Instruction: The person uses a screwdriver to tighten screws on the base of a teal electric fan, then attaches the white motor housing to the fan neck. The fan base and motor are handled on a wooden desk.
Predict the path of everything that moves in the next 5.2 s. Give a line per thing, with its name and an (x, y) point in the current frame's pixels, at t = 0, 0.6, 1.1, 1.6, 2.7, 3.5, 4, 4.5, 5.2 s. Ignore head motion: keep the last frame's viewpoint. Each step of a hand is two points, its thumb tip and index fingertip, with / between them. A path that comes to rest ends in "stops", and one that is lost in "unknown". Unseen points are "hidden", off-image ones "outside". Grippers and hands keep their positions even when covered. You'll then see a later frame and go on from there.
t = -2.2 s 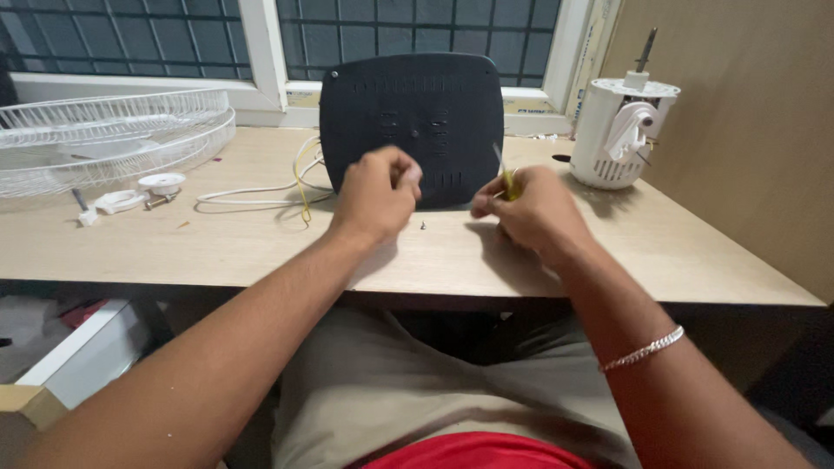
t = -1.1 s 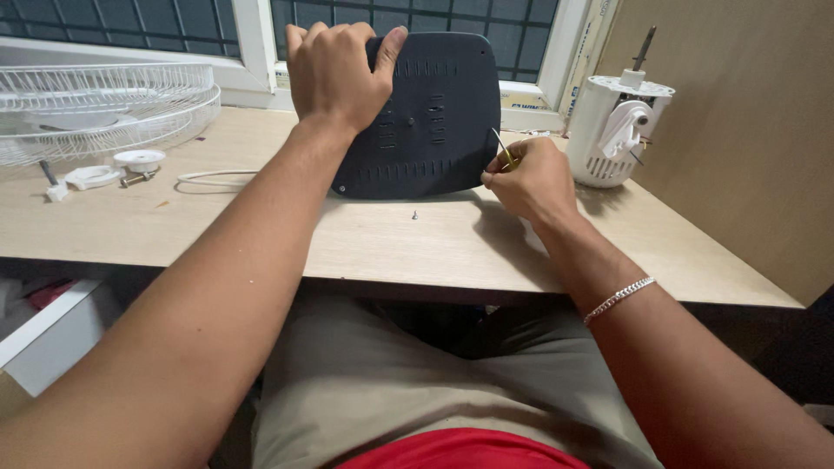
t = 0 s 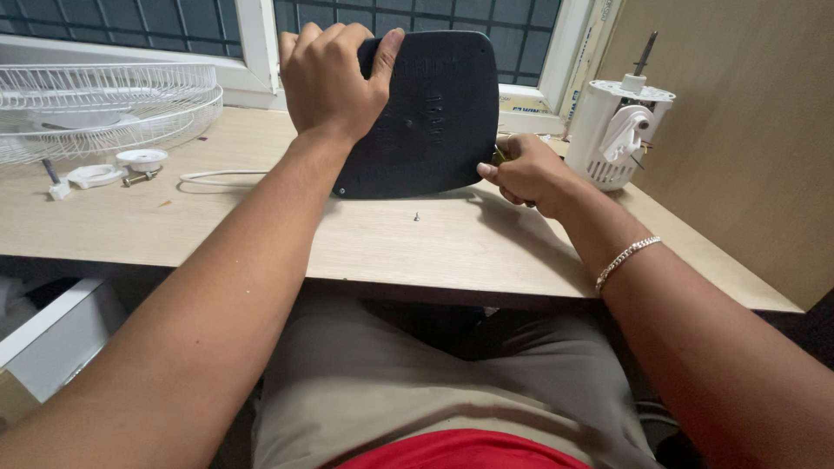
teal fan base with black bottom plate: (409, 120) (388, 116) (393, 114) (420, 112) (440, 111) (434, 112) (427, 112) (410, 105) (418, 71)
left hand: (399, 35)/(369, 52) (448, 96)/(439, 96) (493, 165)/(466, 183) (492, 152)/(469, 182) (405, 221)/(407, 213) (216, 191)/(213, 180) (400, 175)/(409, 182) (448, 120)/(449, 168) (448, 115)/(438, 130)
right hand: (474, 167)/(479, 169) (468, 165)/(468, 169) (472, 169)/(476, 176) (493, 158)/(496, 173) (515, 167)/(516, 168) (502, 162)/(505, 172) (493, 162)/(502, 174) (477, 153)/(485, 163) (470, 145)/(468, 152)

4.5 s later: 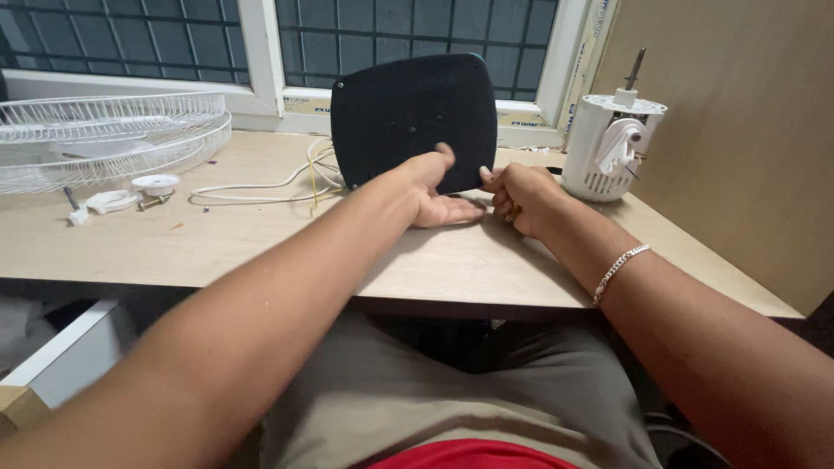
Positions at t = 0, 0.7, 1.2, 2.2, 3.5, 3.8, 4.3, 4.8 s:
teal fan base with black bottom plate: (413, 128) (420, 96) (413, 98) (426, 110) stops
yellow-handled screwdriver: hidden (500, 165) (477, 173) (483, 174) (480, 176) (470, 180) (472, 185) (478, 178)
left hand: (450, 141)/(451, 186) (449, 137)/(440, 151) (429, 140)/(426, 149) (435, 151)/(431, 154) stops
right hand: (479, 171)/(486, 181) (471, 165)/(469, 171) (471, 180)/(480, 163) (475, 171)/(474, 172) (464, 178)/(467, 173) (460, 172)/(468, 180) (466, 193)/(468, 181) (460, 181)/(464, 180)

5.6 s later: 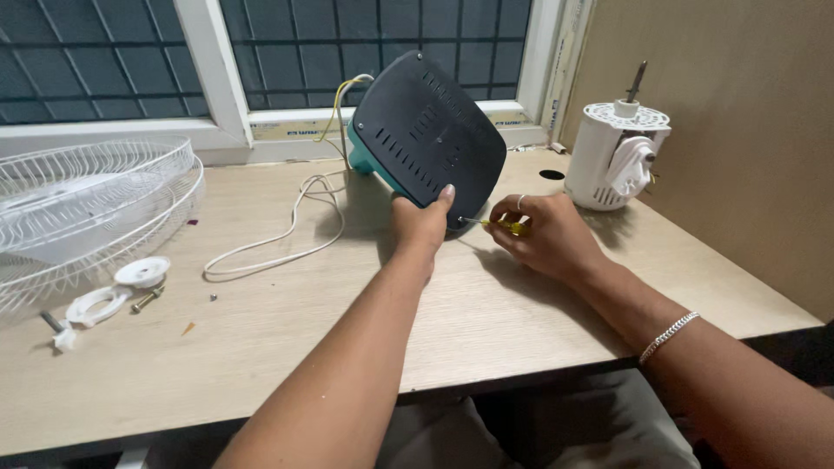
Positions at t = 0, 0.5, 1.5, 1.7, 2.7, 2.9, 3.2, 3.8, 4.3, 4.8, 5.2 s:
teal fan base with black bottom plate: (431, 141) (420, 142) (414, 156) stops
yellow-handled screwdriver: (506, 225) (475, 232) (473, 271) (483, 263) (479, 263) (471, 267) (474, 264) (471, 265) (468, 265) (469, 269) (479, 261)
small metal screw: (460, 219) (442, 223) (431, 256) stops
left hand: (452, 190)/(432, 196) (432, 190)/(424, 195) (422, 218)/(419, 216) (422, 220)/(419, 216) (421, 220)/(415, 218) (421, 221)/(415, 217) (422, 221)/(418, 217) (421, 220)/(418, 218) (422, 220)/(418, 216) (422, 219)/(416, 215) (420, 220)/(411, 218)
right hand: (491, 229)/(491, 218) (466, 241)/(470, 228) (449, 283)/(463, 261) (451, 269)/(459, 256) (446, 266)/(455, 256) (442, 275)/(453, 253) (452, 276)/(453, 253) (455, 275)/(452, 257) (447, 276)/(461, 254) (441, 286)/(455, 257) (440, 270)/(454, 254)

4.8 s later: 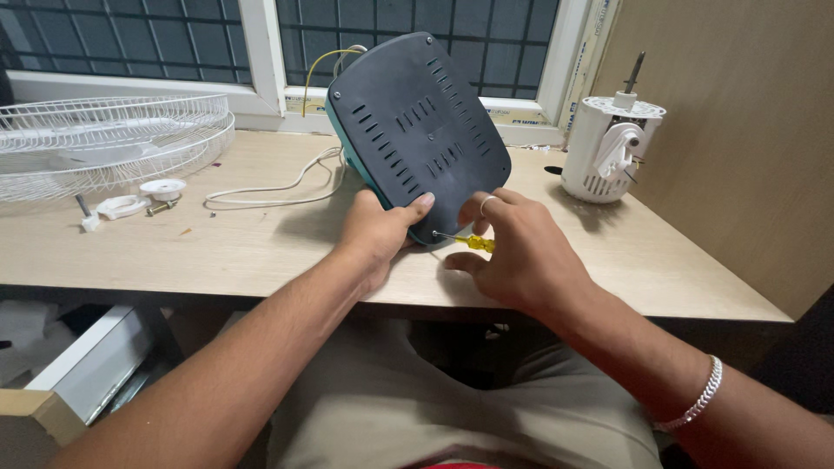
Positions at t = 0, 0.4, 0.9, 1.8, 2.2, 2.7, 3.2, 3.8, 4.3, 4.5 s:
yellow-handled screwdriver: (476, 242) (485, 235) (485, 239) (485, 235) (479, 239) (476, 233) (483, 231) (480, 234) (480, 235) (457, 231)
right hand: (448, 258)/(462, 231) (446, 243)/(460, 229) (451, 242)/(458, 235) (455, 234)/(462, 229) (466, 249)/(471, 228) (462, 246)/(464, 234) (461, 242)/(465, 230) (453, 244)/(473, 226) (452, 237)/(456, 227) (452, 228)/(467, 228)

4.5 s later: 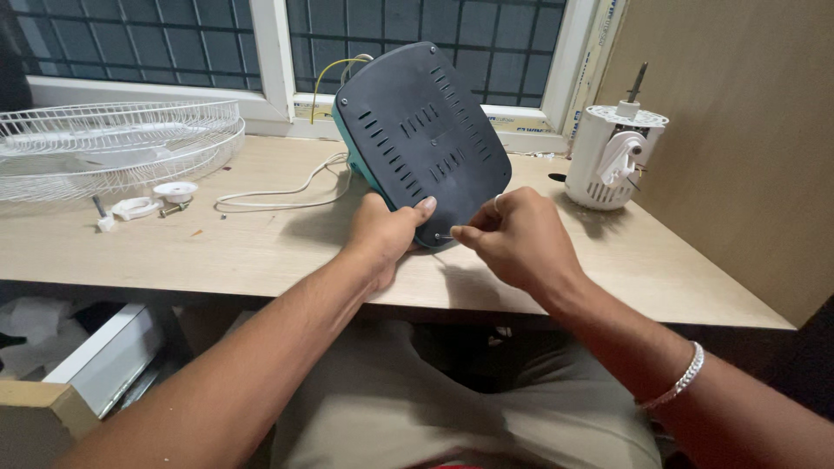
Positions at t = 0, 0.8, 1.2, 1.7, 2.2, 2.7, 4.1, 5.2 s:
teal fan base with black bottom plate: (426, 142) (424, 144) (422, 142) (427, 143) (440, 147) (398, 140) (377, 141) (377, 141)
yellow-handled screwdriver: (460, 236) (471, 235) (450, 236) (527, 189) (520, 211) (509, 219) (485, 225) (492, 219)
small metal screw: (438, 234) (438, 237) (435, 235) (440, 237) (436, 233) (352, 217) (321, 211) (321, 211)
left hand: (429, 200)/(421, 200) (430, 202)/(416, 204) (429, 199)/(418, 200) (428, 191)/(423, 199) (434, 209)/(403, 190) (357, 193)/(348, 173) (326, 161)/(325, 160) (456, 213)/(451, 204)
right hand: (455, 232)/(470, 233) (457, 244)/(460, 237) (451, 237)/(465, 241) (498, 185)/(512, 218) (500, 212)/(527, 192) (487, 228)/(494, 223) (461, 233)/(464, 232) (466, 229)/(462, 223)

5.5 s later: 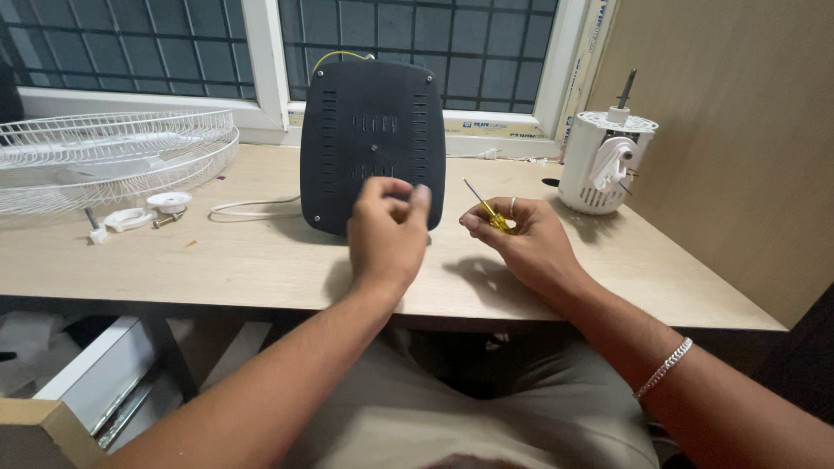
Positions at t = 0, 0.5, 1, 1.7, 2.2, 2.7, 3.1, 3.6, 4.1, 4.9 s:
teal fan base with black bottom plate: (373, 147) (376, 146) (411, 148) (418, 148) (439, 152) (438, 150) (438, 150) (454, 153) (472, 166) (473, 166)
yellow-handled screwdriver: (495, 218) (495, 210) (493, 212) (480, 223) (465, 233) (467, 229) (465, 231) (474, 221) (473, 229) (474, 250)
small metal screw: (317, 218) (328, 197) (339, 177) (338, 170) (354, 162) (356, 160) (356, 160) (382, 139) (416, 116) (415, 117)
left hand: (425, 196)/(407, 195) (361, 202)/(313, 210) (387, 189)/(350, 177) (397, 203)/(389, 203) (405, 205)/(390, 205) (408, 203)/(393, 199) (408, 203)/(392, 200) (426, 207)/(401, 202) (417, 203)/(401, 196) (419, 202)/(413, 201)
right hand: (466, 224)/(463, 224) (469, 217)/(460, 222) (471, 216)/(464, 224) (453, 233)/(454, 239) (440, 249)/(444, 248) (442, 243)/(450, 243) (443, 245)/(453, 239) (457, 229)/(463, 222) (470, 239)/(478, 228) (463, 243)/(467, 243)

